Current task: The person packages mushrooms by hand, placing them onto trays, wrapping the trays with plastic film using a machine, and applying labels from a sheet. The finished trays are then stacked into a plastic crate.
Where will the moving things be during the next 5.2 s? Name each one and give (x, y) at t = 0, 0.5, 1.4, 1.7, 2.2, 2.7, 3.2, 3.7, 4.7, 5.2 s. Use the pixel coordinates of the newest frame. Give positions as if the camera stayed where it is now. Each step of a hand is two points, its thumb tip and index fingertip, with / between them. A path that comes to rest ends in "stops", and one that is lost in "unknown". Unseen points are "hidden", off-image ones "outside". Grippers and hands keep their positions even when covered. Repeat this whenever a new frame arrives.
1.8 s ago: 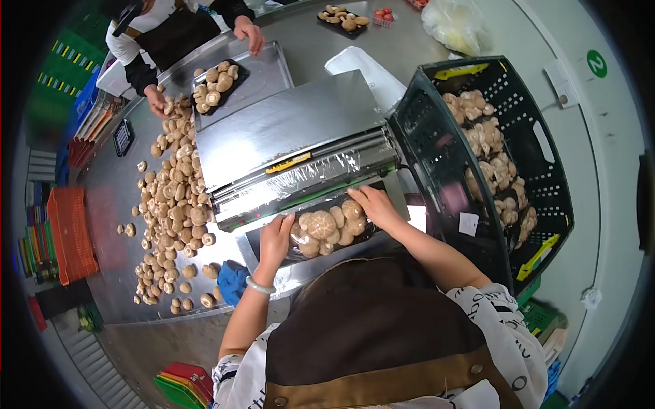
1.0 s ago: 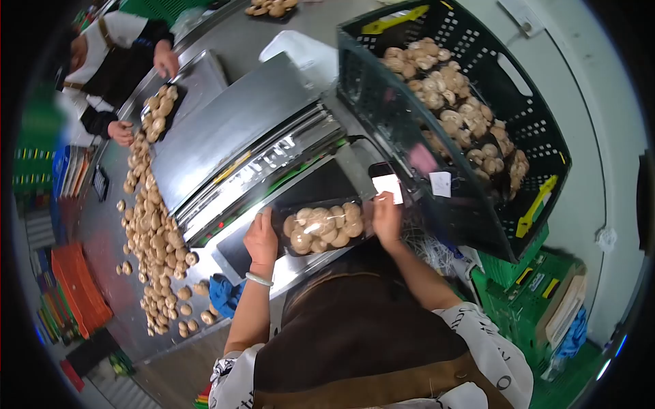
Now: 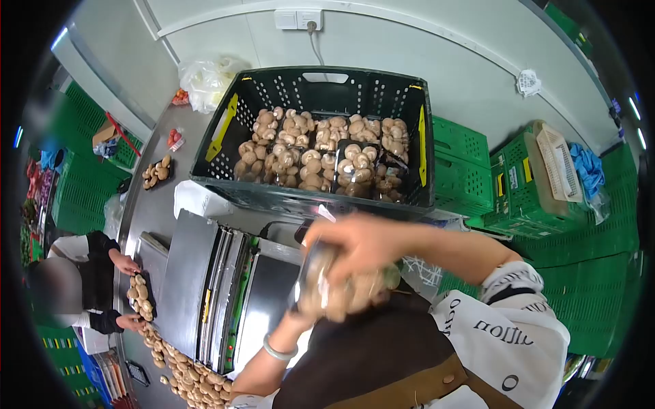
black tray of mushrooms: (343, 281) (394, 154) (378, 181) (375, 155) stops
black tray of mushrooms: (141, 297) (141, 297) (141, 297) (141, 297) (141, 297) (141, 297) (141, 297) (168, 305) (184, 295) (183, 293)
left hand: (327, 284)/(331, 279) (360, 162)/(363, 137) (359, 153)/(360, 129) (215, 279)/(179, 286) outside outside outside (174, 328)/(143, 323) (185, 310)/(160, 299) (186, 308)/(161, 294)
right hand: (333, 283)/(309, 252) (405, 121)/(409, 116) (371, 172)/(372, 168) (281, 200)/(273, 196) (241, 223)/(231, 216) (231, 223)/(226, 218) (232, 215)/(230, 210) (164, 297)/(146, 290) (173, 298)/(166, 291) (182, 303)/(166, 291)

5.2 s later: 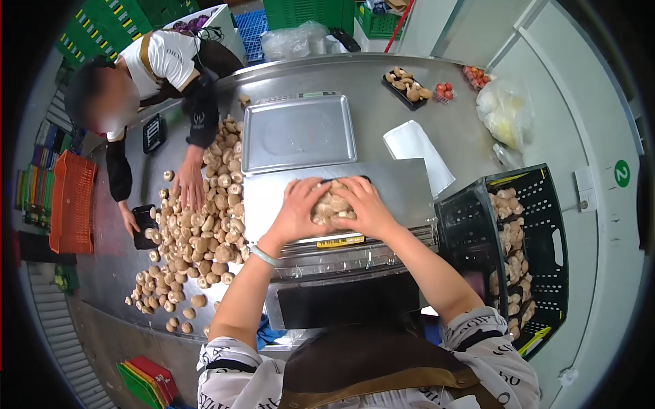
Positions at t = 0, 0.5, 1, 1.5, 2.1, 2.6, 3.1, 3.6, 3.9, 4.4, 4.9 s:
black tray of mushrooms: (332, 202) (338, 210) (338, 210) (338, 210) (343, 222) (353, 301) (358, 315) (378, 325) (389, 389) (444, 318) (459, 246)
clear plastic wrapping film: (346, 262) (346, 262) (345, 265) (336, 203) (343, 232) (345, 265) (339, 254) stops
left hand: (329, 227)/(328, 184) (278, 234)/(263, 212) (279, 264)/(276, 275) (303, 181)/(301, 183) (302, 197)/(303, 213) (319, 287)/(313, 297) (303, 305)/(296, 303) (364, 310)/(370, 295) (395, 389)/(414, 367) (415, 331)/(420, 322) (455, 271)/(439, 239)
right hand: (335, 222)/(336, 190) (399, 221)/(407, 202) (410, 253)/(414, 263) (368, 171)/(374, 171) (381, 190)/(377, 201) (388, 275)/(390, 281) (411, 307)/(415, 301) (382, 320)/(381, 317) (382, 383)/(376, 386) (467, 323)/(478, 296) (481, 243)/(481, 219)

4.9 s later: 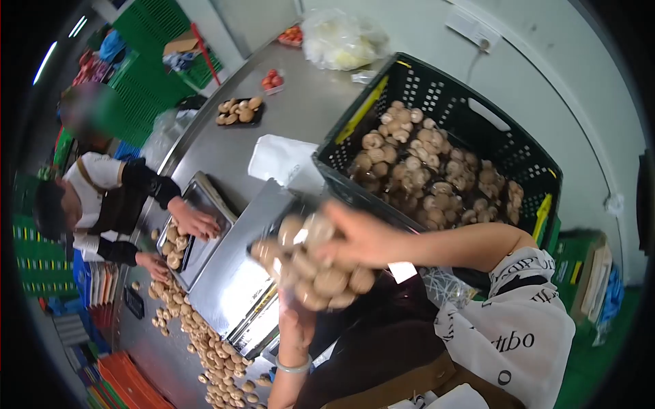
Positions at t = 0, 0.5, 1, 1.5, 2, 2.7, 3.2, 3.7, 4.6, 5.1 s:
black tray of mushrooms: (312, 261) (310, 333) (310, 340) (315, 335) stops
sheet of green labels: (286, 164) (287, 165) (306, 139) (189, 177) (303, 326) (219, 330) (280, 345) (319, 351) (327, 354) (328, 375)
left hand: (289, 311)/(293, 267) (313, 338)/(304, 323) (310, 335)/(302, 331) (300, 344)/(284, 341) outside/(224, 376) (183, 372)/(178, 366) (237, 392)/(214, 380) (266, 408)/(266, 406) outside/(276, 405) outside
right hand: (320, 250)/(314, 219) (264, 163)/(245, 164) (272, 157)/(258, 158) (173, 163)/(170, 145) (306, 340)/(287, 330) (301, 332)/(292, 294) (307, 349)/(292, 330) (350, 351)/(357, 344) (351, 349)/(367, 336) (357, 372)/(360, 356)

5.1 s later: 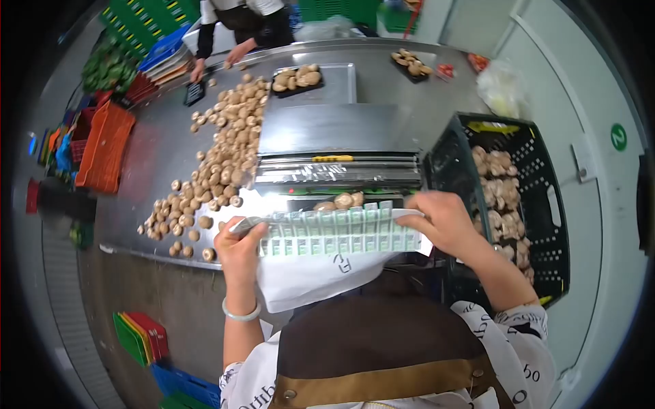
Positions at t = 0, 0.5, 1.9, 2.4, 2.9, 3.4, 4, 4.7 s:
sheet of green labels: (327, 243) (375, 248) (404, 212) (418, 210) (453, 211) (447, 215) (430, 220) (426, 217)
left hand: (263, 225)/(257, 224) (311, 208)/(302, 207) (380, 164)/(373, 160) (401, 154)/(393, 153) (430, 169)/(424, 163) (424, 173)/(416, 168) (414, 163)/(408, 161) (416, 160)/(409, 157)
right hand: (402, 222)/(414, 213) (397, 230)/(409, 216) (506, 204)/(510, 196) (512, 257)/(515, 250) (468, 204)/(469, 189) (456, 194)/(467, 186) (540, 245)/(542, 246) (530, 276)/(531, 272)

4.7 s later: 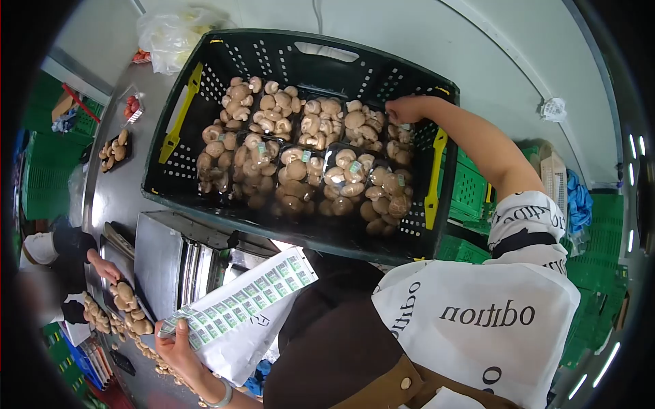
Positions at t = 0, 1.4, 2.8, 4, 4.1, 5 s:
black tray of mushrooms: hidden hidden hidden (223, 342) (223, 342) (183, 291)
black tray of mushrooms: (131, 307) (131, 307) (131, 307) (131, 307) (128, 309) (121, 335)
sheet of green labels: (241, 309) (234, 331) (235, 284) (148, 149) stops
left hand: (178, 320)/(176, 321) (152, 335)/(159, 340) (125, 292)/(132, 299) (107, 282)/(103, 279) (119, 319)/(116, 315) (184, 345)/(168, 327)
right hand: (395, 122)/(391, 116) (176, 324)/(173, 321) (141, 284)/(133, 270) (211, 92)/(207, 84) (183, 115)/(180, 108) (182, 327)/(172, 296)

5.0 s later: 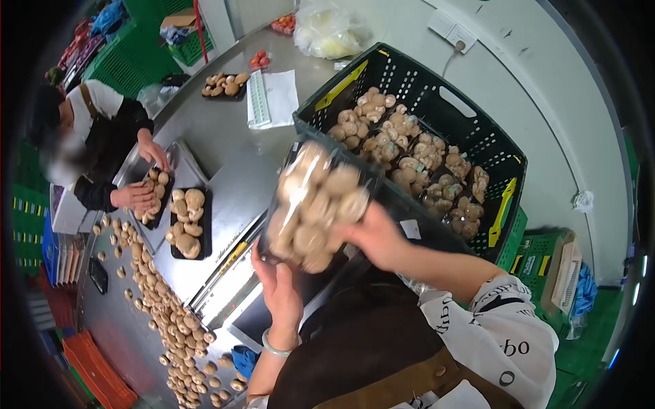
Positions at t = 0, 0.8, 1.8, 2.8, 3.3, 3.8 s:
black tray of mushrooms: (317, 208) (369, 97) stops
black tray of mushrooms: (188, 222) (181, 216) (203, 243) (203, 243) (218, 274) (287, 295)
clear plastic wrapping film: (258, 257) (258, 257) (249, 265) (217, 237) (223, 266) (253, 259)
left hand: (280, 263)/(259, 242) (173, 225)/(159, 220) (196, 308)/(196, 313) (180, 241)/(180, 238) (180, 282)/(189, 284) (252, 298)/(254, 305)
right hand: (334, 226)/(329, 198) (381, 73)/(392, 63) (283, 218)/(292, 211) (208, 206)/(213, 200) (212, 236)/(231, 232) (283, 258)/(297, 256)

